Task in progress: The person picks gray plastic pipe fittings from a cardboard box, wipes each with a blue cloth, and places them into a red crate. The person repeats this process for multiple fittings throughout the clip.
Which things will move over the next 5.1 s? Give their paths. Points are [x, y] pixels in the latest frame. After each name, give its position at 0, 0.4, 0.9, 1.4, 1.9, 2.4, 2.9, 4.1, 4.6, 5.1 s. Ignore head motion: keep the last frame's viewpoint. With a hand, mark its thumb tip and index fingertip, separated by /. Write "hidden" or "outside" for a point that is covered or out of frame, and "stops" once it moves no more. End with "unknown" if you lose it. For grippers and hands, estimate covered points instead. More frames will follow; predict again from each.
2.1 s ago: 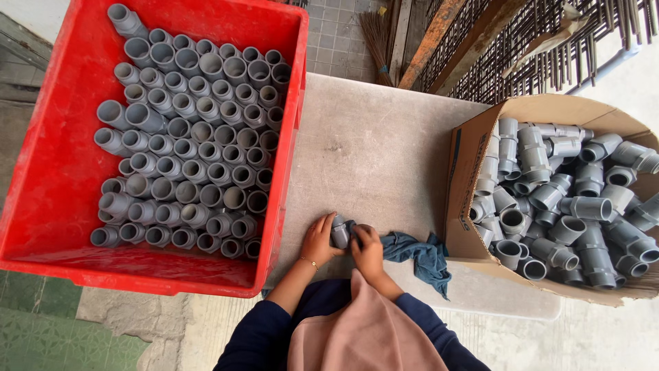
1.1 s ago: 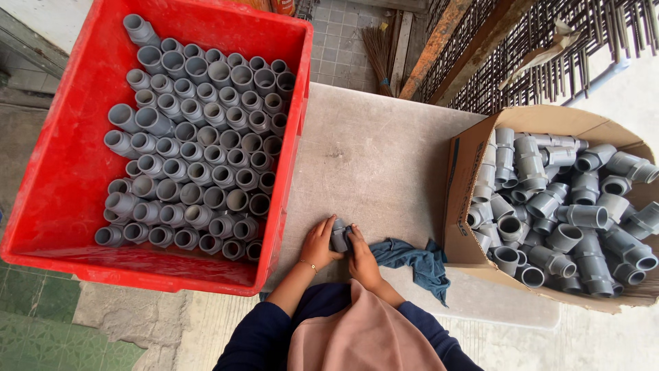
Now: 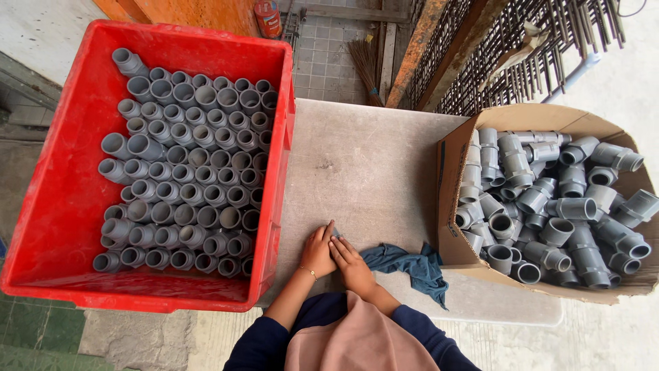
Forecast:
gray plastic pipe fitting: [335, 239] [334, 244] [336, 241] [356, 243] [368, 251] [370, 255] [372, 254] [366, 248] stops
blue cloth: [411, 266] [411, 266] [411, 267] [421, 271] stops
left hand: [335, 258]/[334, 221] [335, 262]/[332, 221] [337, 257]/[333, 222] [358, 258]/[355, 229] [375, 267]/[366, 229] [374, 273]/[366, 229] [377, 273]/[366, 227] [370, 266]/[364, 230] stops
right hand: [342, 262]/[328, 243] [344, 262]/[337, 239] [346, 259]/[335, 237] [367, 267]/[354, 252] [385, 268]/[373, 247] [386, 267]/[372, 247] [390, 260]/[380, 240] [381, 269]/[367, 246] [385, 269]/[374, 249] [375, 265]/[366, 250]

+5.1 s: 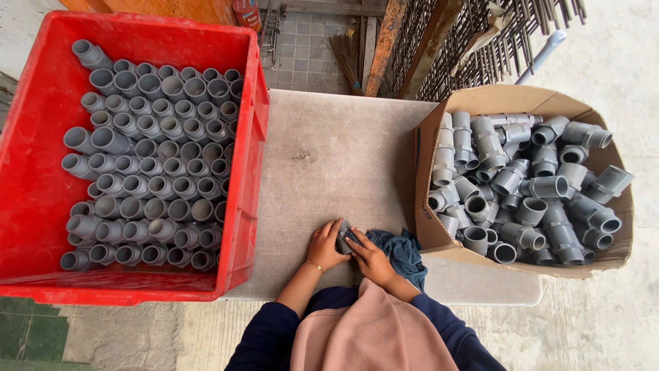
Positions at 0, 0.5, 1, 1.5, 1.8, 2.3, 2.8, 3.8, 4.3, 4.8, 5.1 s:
gray plastic pipe fitting: [343, 237] [343, 237] [345, 237] [333, 228] [331, 226] [336, 236] [334, 239] [334, 233] [333, 230] [330, 232] [326, 231]
left hand: [349, 256]/[342, 218] [346, 255]/[343, 217] [345, 254]/[342, 217] [336, 247]/[328, 208] [332, 245]/[329, 210] [341, 256]/[338, 217] [338, 255]/[335, 214] [338, 251]/[332, 207] [339, 249]/[330, 212] [340, 253]/[328, 207] [333, 249]/[329, 212]
right hand: [354, 252]/[344, 237] [356, 255]/[340, 240] [368, 248]/[355, 230] [349, 240]/[338, 215] [343, 253]/[327, 232] [347, 240]/[333, 222] [345, 243]/[329, 228] [366, 233]/[353, 211] [348, 231]/[337, 211] [359, 233]/[348, 211] [339, 244]/[320, 227]

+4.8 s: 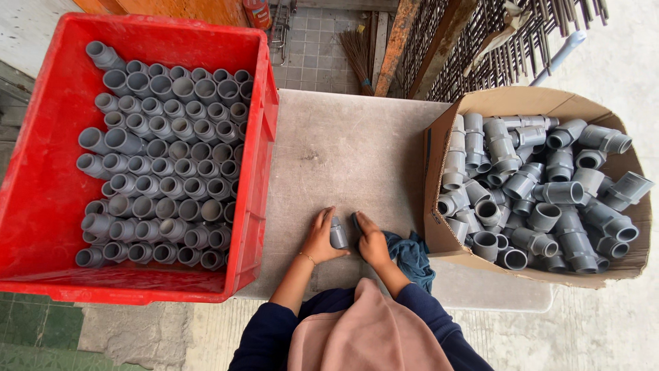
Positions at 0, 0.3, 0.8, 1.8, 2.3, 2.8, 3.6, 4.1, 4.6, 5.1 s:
blue cloth: [410, 257] [406, 252] [405, 255] [403, 259] [401, 256] stops
left hand: [346, 254]/[335, 208] [340, 250]/[336, 213] [339, 251]/[335, 211] [336, 252]/[331, 210] [339, 252]/[339, 209] [337, 252]/[340, 211] stops
right hand: [366, 234]/[355, 212] [345, 245]/[327, 228] [362, 236]/[351, 216] [367, 246]/[354, 225] [360, 246]/[342, 227] [349, 254]/[342, 228] [351, 241]/[343, 214] [351, 235]/[339, 210] [357, 228]/[342, 214] [357, 227]/[343, 213]

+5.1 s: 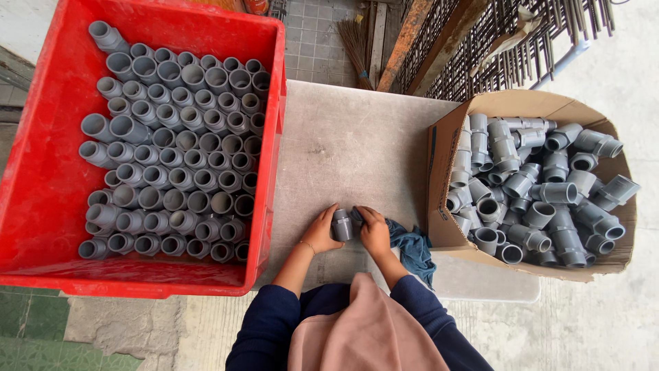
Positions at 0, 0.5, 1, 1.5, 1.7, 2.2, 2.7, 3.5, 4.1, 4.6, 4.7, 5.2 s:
gray plastic pipe fitting: [342, 225] [342, 224] [343, 224] [344, 227] [344, 228] [342, 209] [333, 205] [156, 73] [135, 42] [137, 53] stops
blue cloth: [411, 247] [411, 247] [410, 248] [411, 247] [410, 246] [404, 249] [374, 258] stops
left hand: [343, 246]/[339, 203] [345, 243]/[342, 205] [342, 243]/[342, 202] [342, 247]/[344, 207] [342, 248]/[343, 208] [354, 223]/[331, 194] [345, 228]/[317, 186] [172, 112]/[152, 66] [138, 79]/[126, 32] [133, 80]/[131, 43] [131, 79]/[129, 44] [135, 87]/[128, 45]
right hand: [368, 221]/[355, 207] [365, 233]/[353, 212] [364, 234]/[353, 214] [363, 227]/[350, 207] [358, 229]/[347, 209] [353, 238]/[349, 220] [354, 206]/[341, 187] [160, 91]/[148, 53] [139, 59]/[136, 25] [152, 57]/[125, 32] [158, 70]/[129, 44] [169, 75]/[133, 37]

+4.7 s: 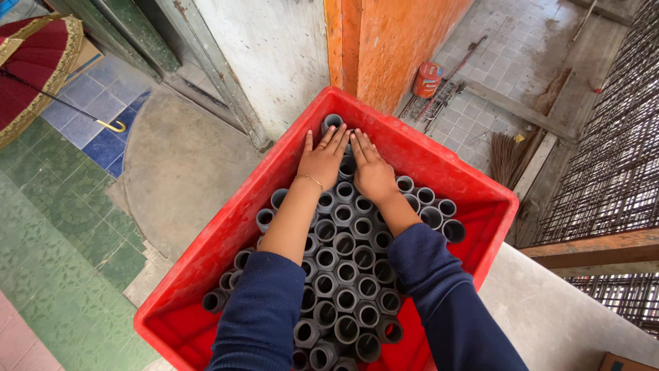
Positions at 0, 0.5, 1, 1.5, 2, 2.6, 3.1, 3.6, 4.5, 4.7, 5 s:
left hand: [332, 160]/[348, 132] [331, 169]/[347, 133] [446, 241]/[455, 218] outside outside outside outside outside outside outside outside
right hand: [359, 162]/[350, 135] [367, 173]/[358, 131] [467, 281]/[465, 228] outside outside outside outside outside outside outside outside

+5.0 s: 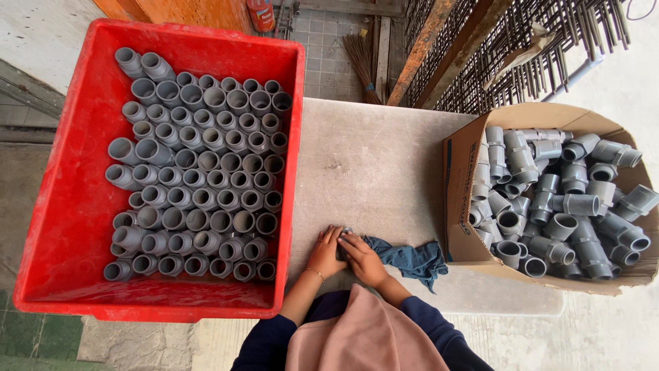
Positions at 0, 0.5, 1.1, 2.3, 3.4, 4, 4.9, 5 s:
right hand: [345, 253]/[336, 238] [346, 245]/[342, 230] [348, 240]/[339, 228] [365, 232]/[359, 218] [336, 260]/[329, 245] [357, 245]/[350, 230] [342, 251]/[335, 235] [355, 238]/[351, 225]

